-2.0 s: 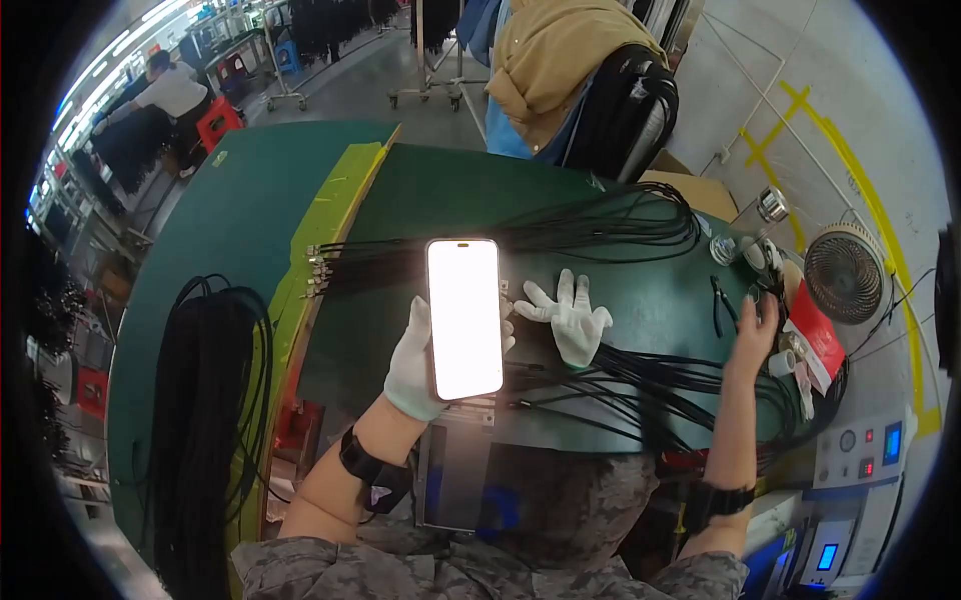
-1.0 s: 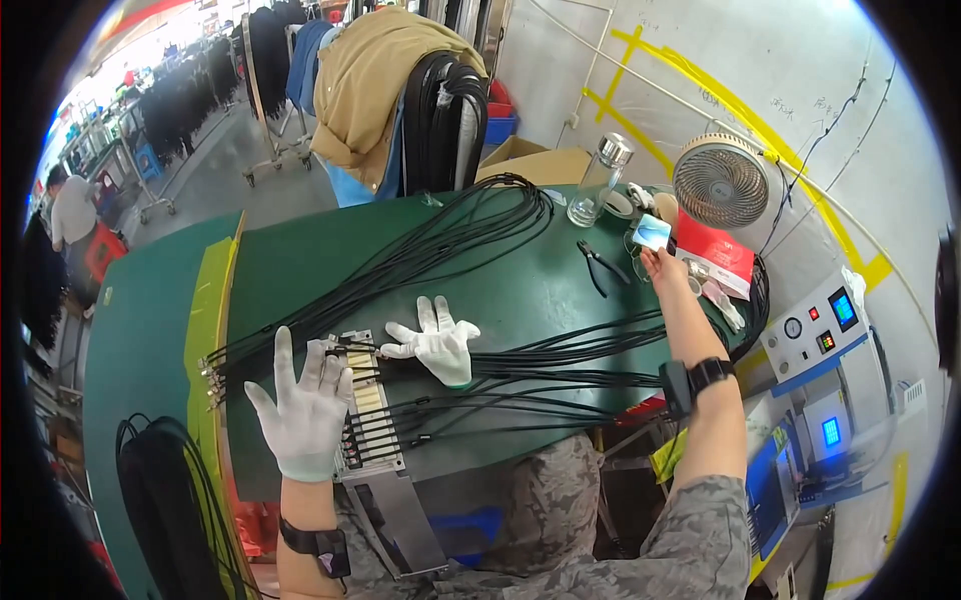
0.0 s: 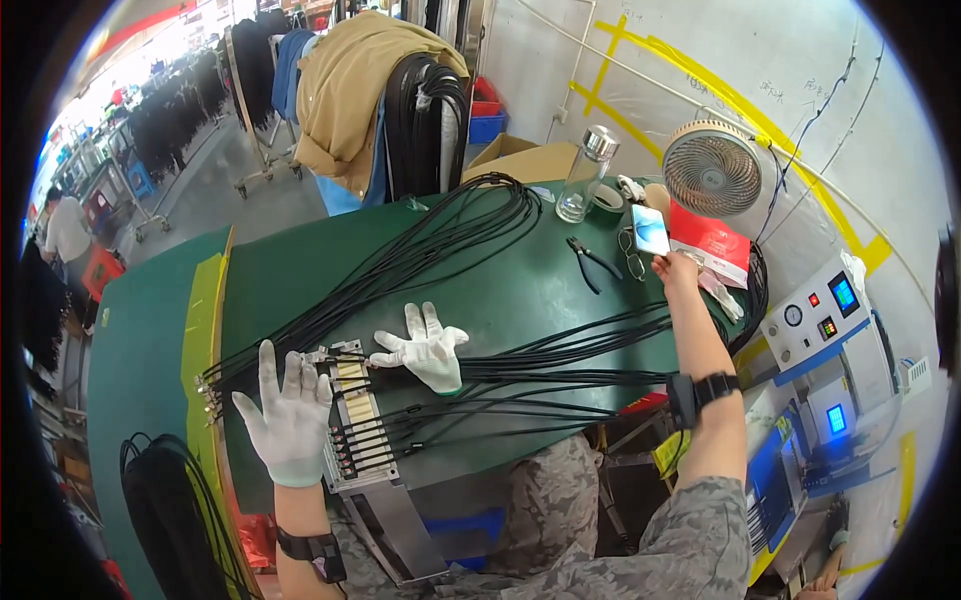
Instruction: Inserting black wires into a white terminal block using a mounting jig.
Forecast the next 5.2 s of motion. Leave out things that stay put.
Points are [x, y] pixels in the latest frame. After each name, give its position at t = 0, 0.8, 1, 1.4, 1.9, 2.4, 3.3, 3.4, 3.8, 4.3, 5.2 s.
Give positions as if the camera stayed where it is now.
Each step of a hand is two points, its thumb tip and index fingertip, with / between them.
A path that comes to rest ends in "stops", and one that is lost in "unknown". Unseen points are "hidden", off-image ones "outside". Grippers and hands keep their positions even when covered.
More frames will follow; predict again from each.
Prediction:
smartphone: [650, 229] [590, 243] [587, 242] [585, 245] [586, 245] [599, 255] stops
white work glove: [425, 351] [425, 351] [425, 351] [425, 351] [425, 351] [425, 351] [316, 426] [328, 441] [332, 426] [360, 441] [428, 412]
left hand: [231, 392]/[265, 339] [239, 391]/[274, 341] [240, 390]/[273, 340] [240, 390]/[274, 341] [237, 391]/[270, 341] [269, 387]/[297, 362] [332, 459]/[322, 450] [351, 479]/[339, 470] [384, 502]/[372, 497] [432, 501]/[425, 493] [510, 527]/[510, 518]
right hand: [665, 252]/[663, 249] [576, 264]/[615, 235] [577, 265]/[615, 231] [580, 276]/[615, 227] [583, 276]/[615, 227] [488, 330]/[498, 331] [361, 468]/[359, 463] [366, 458]/[354, 464] [371, 451]/[343, 431] [366, 417]/[314, 397] [390, 394]/[358, 371]

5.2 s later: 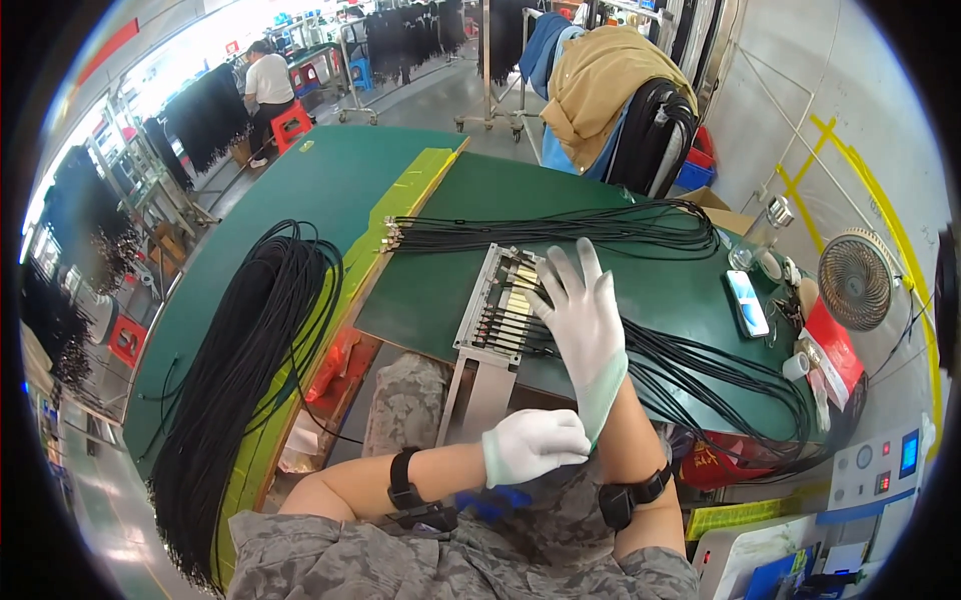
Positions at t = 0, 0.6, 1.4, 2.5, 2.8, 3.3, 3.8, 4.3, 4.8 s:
bunch of black wires: [683, 375] [678, 369] [671, 370] [673, 363] [681, 368] [675, 361] [664, 351] [672, 360] [669, 360]
left hand: [577, 460]/[584, 452] [490, 290]/[489, 286] [486, 293]/[484, 293] [521, 333]/[524, 313] [520, 329]/[524, 312] [494, 295]/[487, 297] [490, 294]/[485, 294] [483, 288]/[484, 285] [518, 320]/[524, 301]
right hand: [553, 309]/[544, 274] [559, 302]/[563, 294] [551, 318]/[552, 311] [550, 316]/[550, 310] [570, 296]/[572, 289] [553, 305]/[559, 298] [539, 315]/[539, 305] [551, 300]/[547, 296] [551, 305]/[549, 298]

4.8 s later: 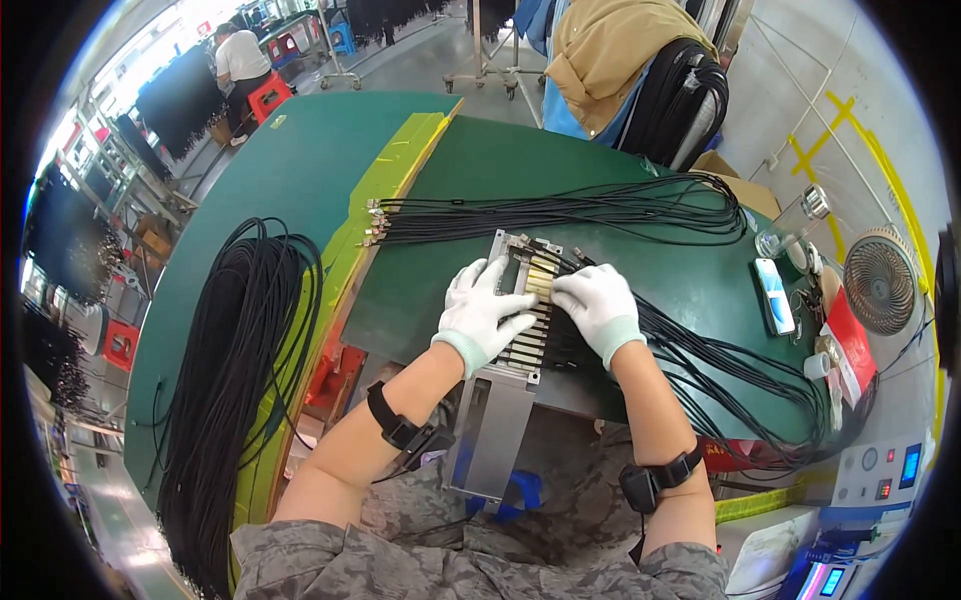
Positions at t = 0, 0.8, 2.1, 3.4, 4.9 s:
bunch of black wires: [692, 363] [680, 368] [709, 369] [709, 380] [703, 372]
left hand: [524, 318]/[530, 295] [499, 280]/[491, 281] [534, 324]/[540, 305] [535, 301]/[526, 303] [542, 324]/[543, 307]
right hand: [561, 298]/[559, 290] [553, 305]/[554, 298] [589, 278]/[597, 276] [568, 322]/[572, 314] [585, 292]/[591, 285]

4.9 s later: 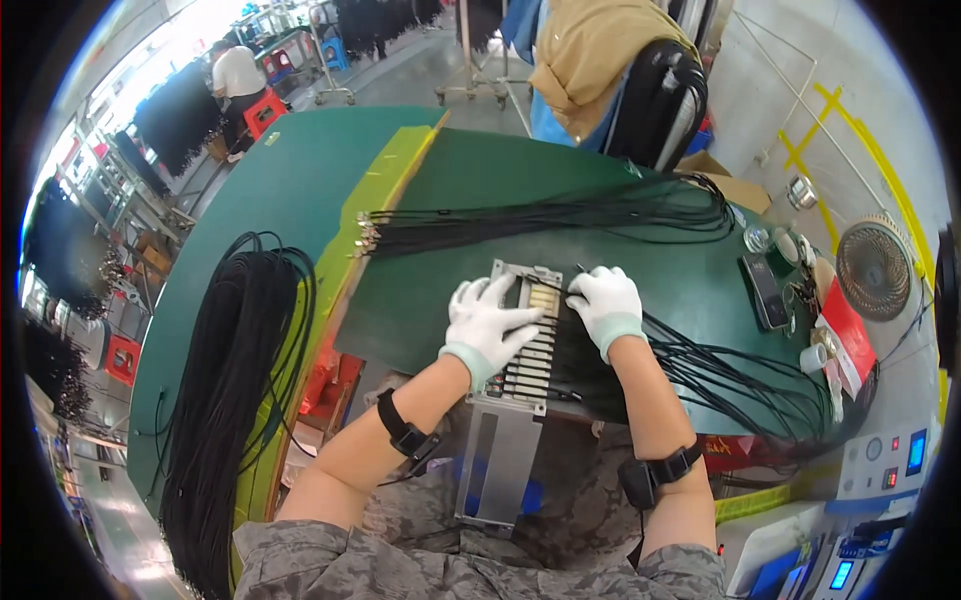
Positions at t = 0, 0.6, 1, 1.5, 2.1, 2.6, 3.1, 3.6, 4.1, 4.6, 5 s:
left hand: [532, 330]/[533, 314] [519, 294]/[513, 301] [523, 307]/[518, 305] [523, 307]/[520, 306] [505, 296]/[500, 297] [492, 289]/[499, 282] [534, 329]/[536, 307] [535, 325]/[535, 310] [501, 287]/[497, 287] [490, 285]/[493, 279] [534, 319]/[535, 299]
right hand: [574, 297]/[580, 291] [575, 308]/[575, 301] [545, 318]/[551, 308] [538, 320]/[541, 313] [564, 313]/[567, 309] [567, 305]/[568, 301] [575, 297]/[577, 291] [572, 293]/[578, 286] [563, 307]/[564, 302] stops

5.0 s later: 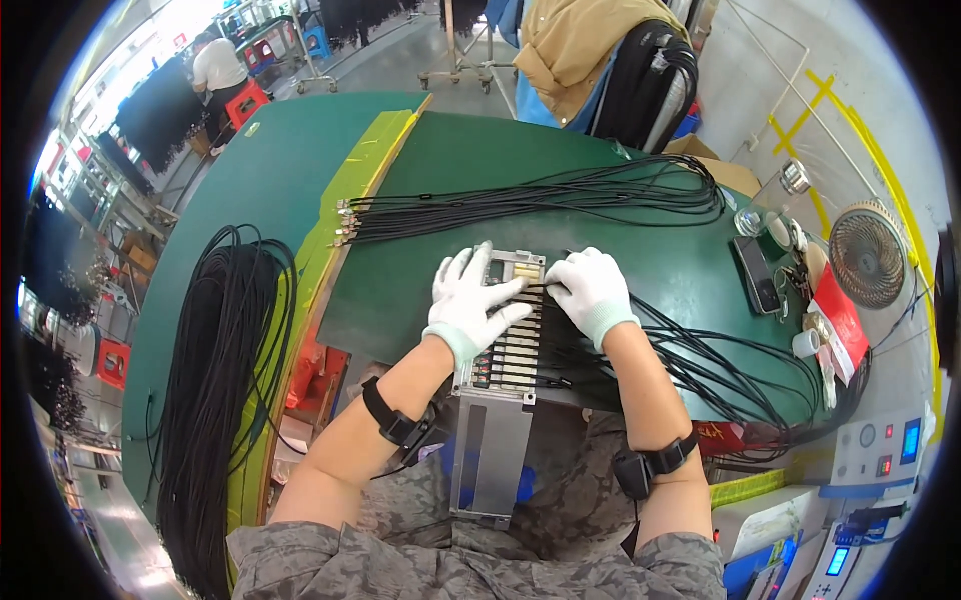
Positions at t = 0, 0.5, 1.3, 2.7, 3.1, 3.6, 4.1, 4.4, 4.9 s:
left hand: [516, 302]/[517, 281] [519, 305]/[520, 283] [474, 263]/[472, 261] [505, 275]/[502, 271] [495, 270]/[493, 268] [521, 281]/[515, 276] [497, 263]/[491, 263] [475, 254]/[470, 248] [468, 258]/[471, 249]
right hand: [553, 287]/[554, 282] [584, 264]/[589, 259] [550, 276]/[548, 270] [505, 287]/[512, 273] [529, 279]/[535, 265] [536, 287]/[535, 280] [558, 282]/[554, 272] [550, 277]/[550, 271] [554, 268]/[555, 263]

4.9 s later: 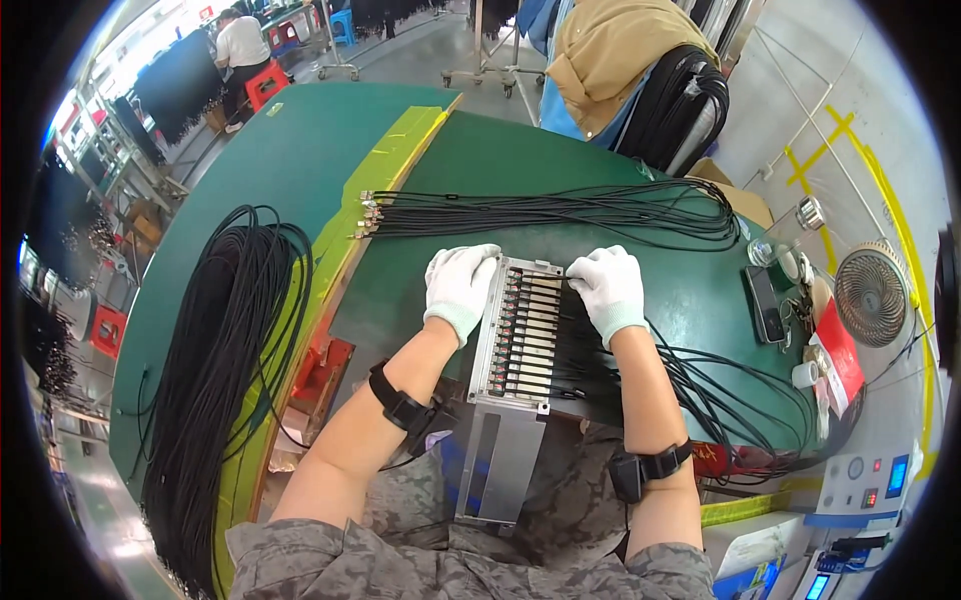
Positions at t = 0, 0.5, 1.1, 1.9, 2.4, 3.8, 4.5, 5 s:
bunch of black wires: [692, 382] [685, 379] [668, 382] stops
sliding metal jig cover plate: [502, 465] [502, 465] [502, 465] [495, 472] [493, 473] [526, 344] stops
left hand: [490, 262]/[493, 254] [517, 279]/[520, 260] [526, 289]/[528, 270] [529, 298]/[520, 259] [536, 300]/[519, 257] [479, 292]/[481, 273] [423, 256]/[437, 237] [450, 306]/[463, 284]
right hand: [573, 281]/[575, 275] [561, 277]/[562, 271] [544, 441]/[508, 422] [506, 483]/[470, 478] [509, 486]/[476, 481] [699, 474]/[698, 454] [744, 594]/[749, 590] outside

